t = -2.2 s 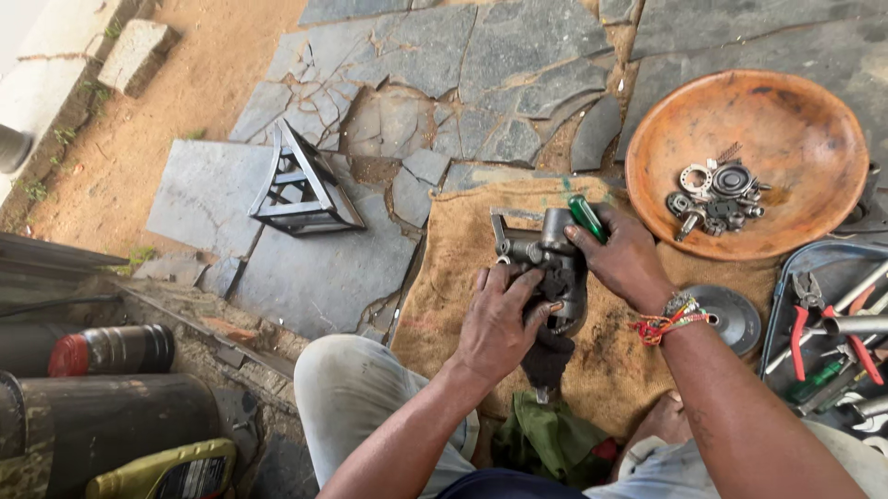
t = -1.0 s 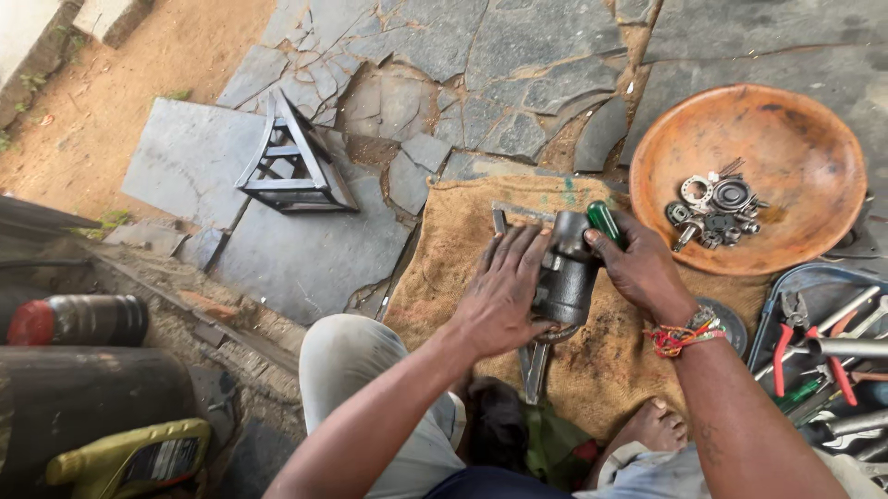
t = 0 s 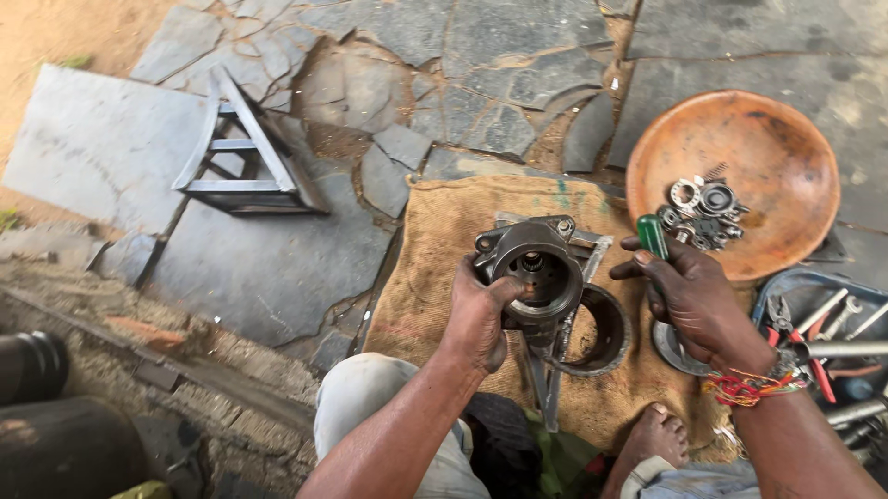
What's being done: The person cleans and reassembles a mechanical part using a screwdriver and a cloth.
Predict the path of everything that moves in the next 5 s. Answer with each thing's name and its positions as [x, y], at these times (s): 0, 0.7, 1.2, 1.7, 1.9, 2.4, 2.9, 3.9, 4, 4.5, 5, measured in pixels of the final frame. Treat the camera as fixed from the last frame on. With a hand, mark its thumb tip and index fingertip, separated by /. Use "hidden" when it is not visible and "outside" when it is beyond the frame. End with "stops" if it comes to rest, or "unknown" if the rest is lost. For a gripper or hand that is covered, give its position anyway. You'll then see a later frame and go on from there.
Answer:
grey metal pump housing: [531, 272] [267, 427] [247, 491] outside outside outside outside hidden hidden hidden hidden
green-handled screwdriver: [652, 240] hidden hidden hidden hidden hidden outside [743, 323] [724, 331] [662, 330] [638, 342]
left hand: [521, 284]/[495, 249] outside/[204, 411] outside outside outside outside [461, 323]/[439, 278] [557, 277]/[536, 250] [560, 278]/[538, 251] [584, 304]/[553, 247] [602, 365]/[582, 271]
right hand: [637, 257]/[623, 247] [562, 269]/[561, 266] [444, 321]/[449, 313] unknown

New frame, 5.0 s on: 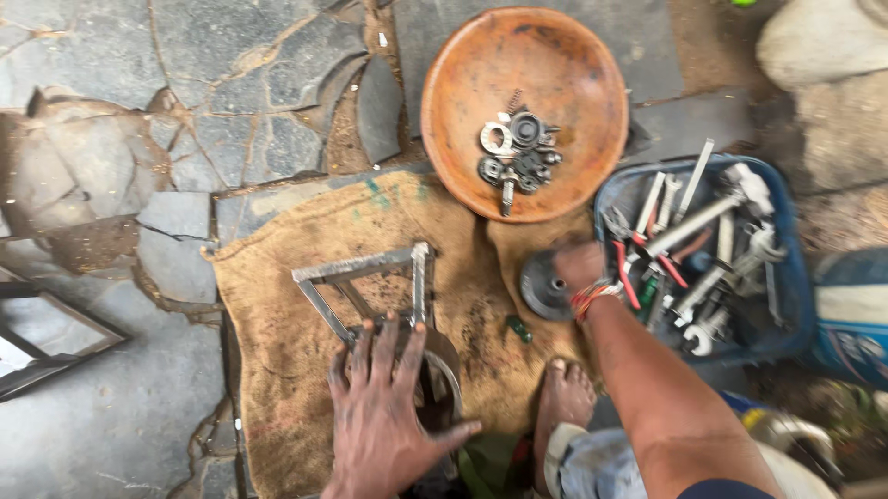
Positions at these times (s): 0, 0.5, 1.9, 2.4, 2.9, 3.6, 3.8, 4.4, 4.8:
orange bowl of small parts: [524, 114] [534, 89] [518, 72] stops
triangular metal bracket plate: [637, 137] [637, 137] [637, 137] [611, 114] [610, 123] [581, 332] [575, 323] [440, 336] [428, 334]
left hand: [477, 433]/[417, 317] [426, 384]/[416, 344] [421, 387]/[418, 356] unknown
right hand: [549, 243]/[562, 242] [578, 204]/[582, 197] [568, 172]/[581, 157] [580, 132]/[653, 109] [582, 151]/[630, 135] [584, 317]/[591, 314] [574, 296]/[580, 285] [497, 299]/[494, 252] [489, 304]/[486, 260]

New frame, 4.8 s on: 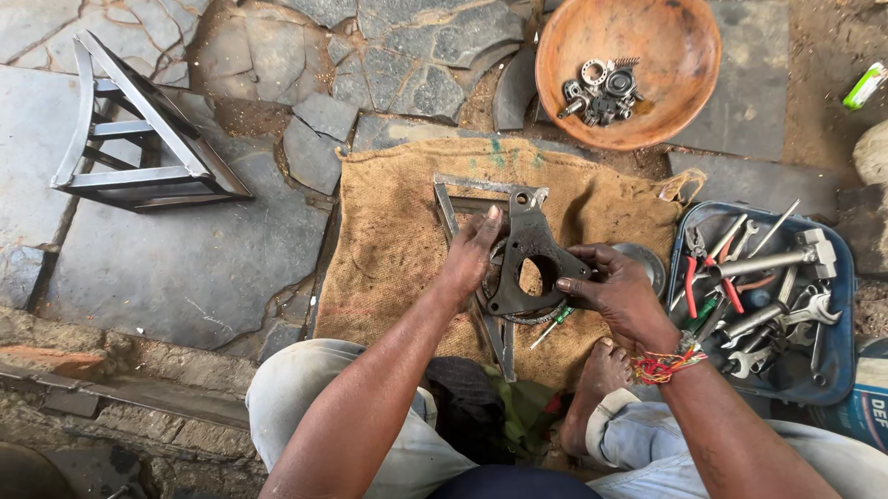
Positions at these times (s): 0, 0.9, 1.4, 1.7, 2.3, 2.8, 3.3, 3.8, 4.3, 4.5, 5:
black cloth: [461, 399] [461, 399] [461, 399] [461, 399] [493, 309] [510, 279] [408, 239] [407, 241] [398, 237] [377, 228] [400, 216]
triangular metal bracket plate: [534, 269] [555, 253] stops
round black metal pulley: [638, 268] [638, 268] [638, 268] [638, 268] [638, 268] [638, 268] [638, 268] [638, 268] [638, 268] [644, 268] [652, 245]
left hand: [492, 217]/[479, 218] [497, 224]/[490, 204] [485, 225]/[481, 203] [471, 222]/[470, 197] [483, 221]/[474, 198] [512, 264]/[526, 257] [393, 197]/[400, 198] [394, 199]/[403, 205] [386, 200]/[392, 204] [365, 192]/[371, 193] [383, 186]/[379, 172]
right hand: [562, 282]/[565, 251] [518, 413]/[523, 400] [534, 401]/[542, 379] [515, 427]/[502, 381] [520, 285]/[510, 264] [558, 282]/[594, 230] [643, 349]/[656, 355] [668, 335]/[665, 349] [660, 322]/[649, 325] [657, 317]/[649, 320] [669, 271]/[667, 271]

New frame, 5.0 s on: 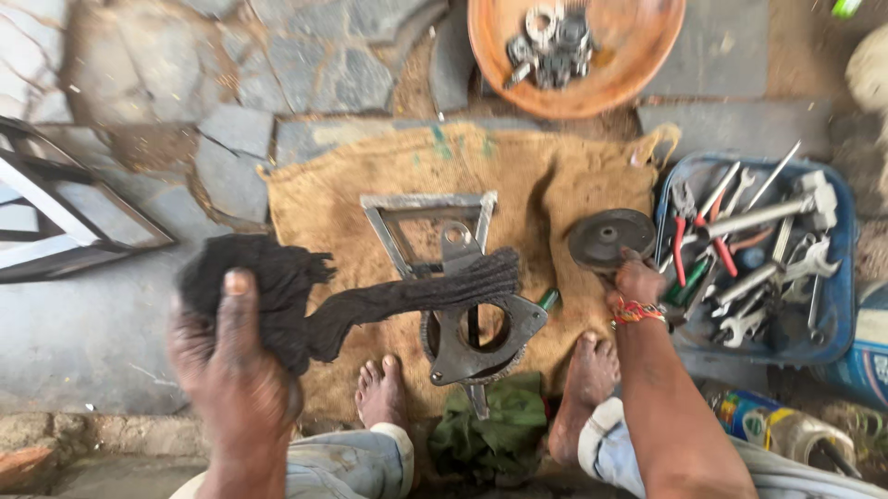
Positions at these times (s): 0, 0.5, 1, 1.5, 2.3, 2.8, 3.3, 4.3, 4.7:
black cloth: [277, 298] [368, 426] outside outside outside [509, 497] [509, 491] outside [497, 475]
round black metal pulley: [610, 238] outside outside outside outside outside outside outside outside
left hand: [233, 277]/[221, 260] [309, 467]/[297, 384] outside outside/[429, 448] [328, 491]/[404, 433] outside/[398, 436] [348, 484]/[413, 417] [373, 496]/[440, 428] [385, 461]/[440, 424]
right hand: [633, 242]/[631, 240] [633, 409]/[571, 350] outside/[510, 485] outside outside outside outside outside outside

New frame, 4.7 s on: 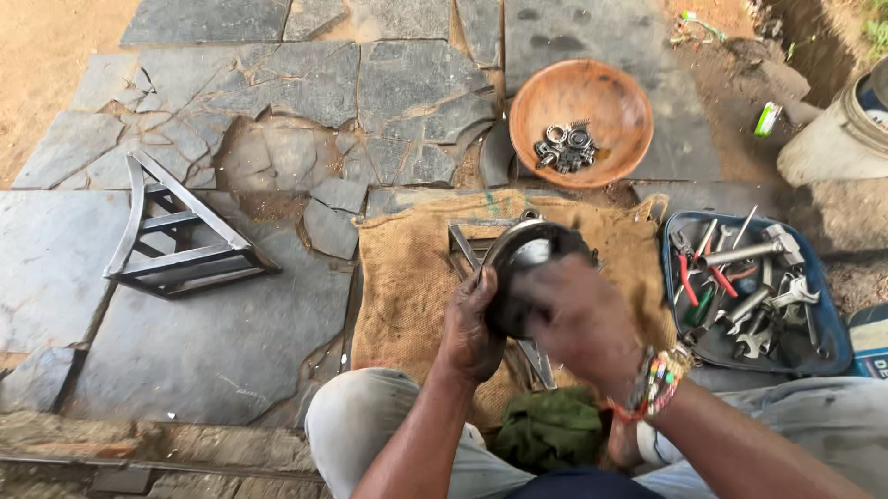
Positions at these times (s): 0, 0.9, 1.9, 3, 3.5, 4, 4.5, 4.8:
black cloth: [548, 270] [568, 278] [548, 229] [543, 304] [525, 275] [547, 226] [556, 280] [535, 312]
round black metal pulley: [531, 274] [528, 261] [510, 262] [517, 258] [520, 267] [519, 266] [512, 255] [513, 256]
left hand: [488, 266]/[514, 257] [472, 264]/[498, 252] [459, 264]/[481, 250] [457, 254]/[491, 240] [477, 259]/[497, 249] [479, 263]/[496, 253] [461, 255]/[477, 238] [458, 255]/[481, 238]
right hand: [533, 317]/[521, 291] [513, 331]/[505, 296] [552, 269]/[550, 241] [514, 361]/[498, 321] [533, 298]/[510, 253] [552, 275]/[539, 239] [551, 306]/[542, 279] [532, 329]/[520, 302]

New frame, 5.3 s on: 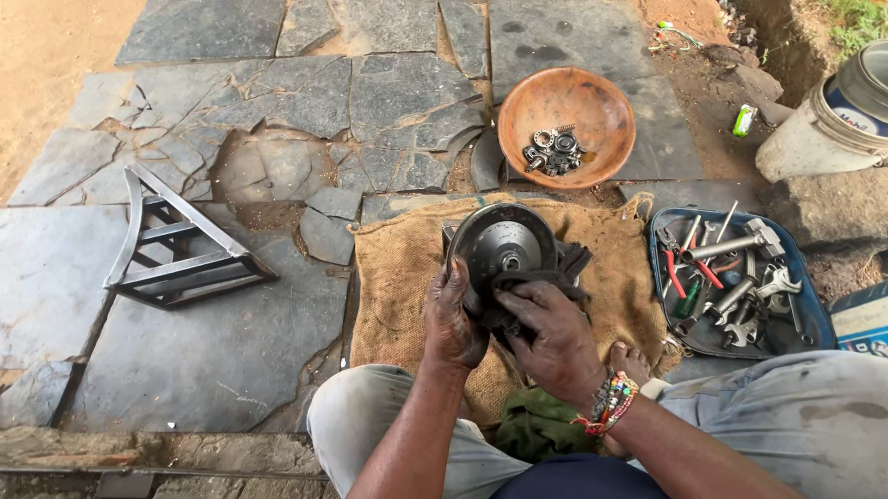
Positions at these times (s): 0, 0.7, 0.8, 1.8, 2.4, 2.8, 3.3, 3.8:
black cloth: [524, 298] [516, 292] [522, 286] [534, 278] [535, 284] [516, 350] [552, 284] [574, 301]
round black metal pulley: [505, 259] [514, 259] [513, 258] [506, 270] [513, 281] [508, 258] [517, 275] [510, 272]
left hand: [457, 262]/[474, 249] [471, 267]/[487, 259] [469, 267]/[484, 258] [498, 285]/[501, 277] [510, 290]/[514, 288] [485, 271]/[488, 270] [485, 277]/[488, 278] [456, 266]/[479, 252]
right hand: [513, 323]/[505, 290] [501, 311]/[501, 280] [504, 310]/[504, 278] [521, 284]/[518, 264] [528, 277]/[533, 263] [523, 311]/[517, 298] [549, 292]/[548, 270] [571, 298]/[573, 280]

